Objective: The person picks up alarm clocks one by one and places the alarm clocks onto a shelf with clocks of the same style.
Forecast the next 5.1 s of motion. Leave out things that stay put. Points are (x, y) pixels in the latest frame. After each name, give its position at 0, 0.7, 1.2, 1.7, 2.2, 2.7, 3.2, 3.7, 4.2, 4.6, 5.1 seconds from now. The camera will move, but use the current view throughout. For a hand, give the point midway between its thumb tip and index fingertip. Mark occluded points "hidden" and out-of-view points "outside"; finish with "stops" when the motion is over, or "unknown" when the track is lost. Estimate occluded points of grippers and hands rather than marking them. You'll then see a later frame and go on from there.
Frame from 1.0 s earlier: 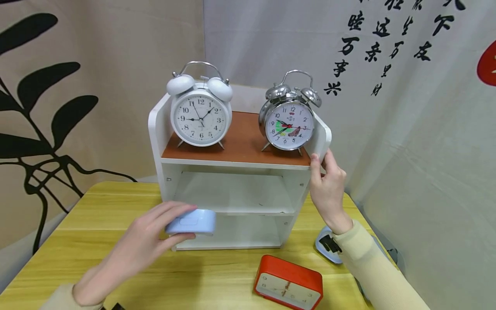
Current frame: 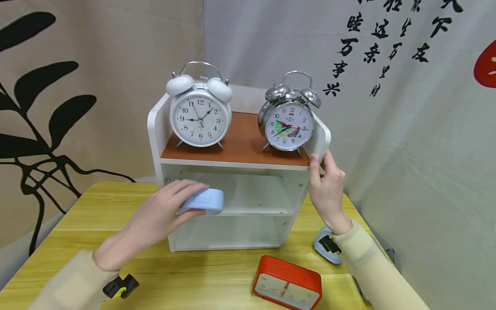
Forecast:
small light blue alarm clock: (201, 201) (203, 196) (203, 194) (202, 191) (201, 188) (201, 187) (196, 187) (193, 187) stops
left hand: (202, 201) (203, 194) (205, 191) (205, 186) (202, 179) (210, 184) (203, 182) (199, 180) (195, 179) (190, 178) (192, 189)

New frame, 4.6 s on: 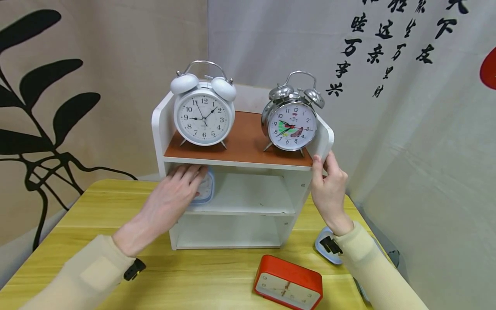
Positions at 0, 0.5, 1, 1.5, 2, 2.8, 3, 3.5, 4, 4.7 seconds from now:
left hand: (193, 177) (195, 187) (148, 179) (156, 180) (166, 186) (167, 192) stops
right hand: (311, 153) (311, 153) (312, 153) (318, 168) (319, 203) (323, 230) (324, 232) (328, 234) stops

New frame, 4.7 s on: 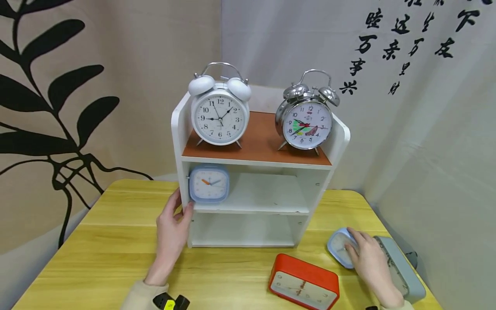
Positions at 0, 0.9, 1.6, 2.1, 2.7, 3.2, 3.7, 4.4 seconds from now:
small light blue alarm clock: (346, 248) (346, 239) (340, 231) (321, 220) (301, 208) (291, 199) (288, 195) (288, 191)
right hand: (341, 236) (343, 234) (342, 230) (321, 221) (300, 208) (288, 199) (283, 193) (282, 187)

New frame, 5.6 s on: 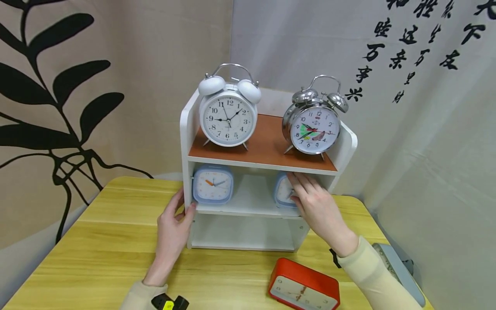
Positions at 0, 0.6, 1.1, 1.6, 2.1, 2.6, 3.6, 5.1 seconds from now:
right hand: (285, 186) (290, 185) (291, 187) (288, 193) (292, 214) (294, 236) (301, 266) (301, 275)

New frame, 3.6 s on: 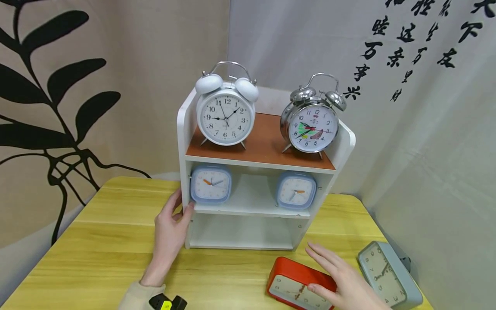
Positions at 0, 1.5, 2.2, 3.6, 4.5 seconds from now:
red rectangular alarm clock: (302, 285) (299, 282) (293, 281) (252, 253) (236, 239)
right hand: (300, 265) (299, 274) (293, 274) (254, 253) (237, 240)

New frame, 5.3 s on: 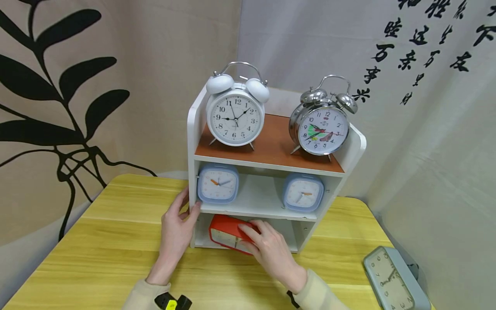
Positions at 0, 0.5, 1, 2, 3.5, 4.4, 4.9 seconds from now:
red rectangular alarm clock: (237, 235) (236, 236) (233, 235) (228, 233) (224, 229) stops
right hand: (234, 235) (234, 231) (233, 230) (230, 228) (229, 222) (227, 222) (221, 232)

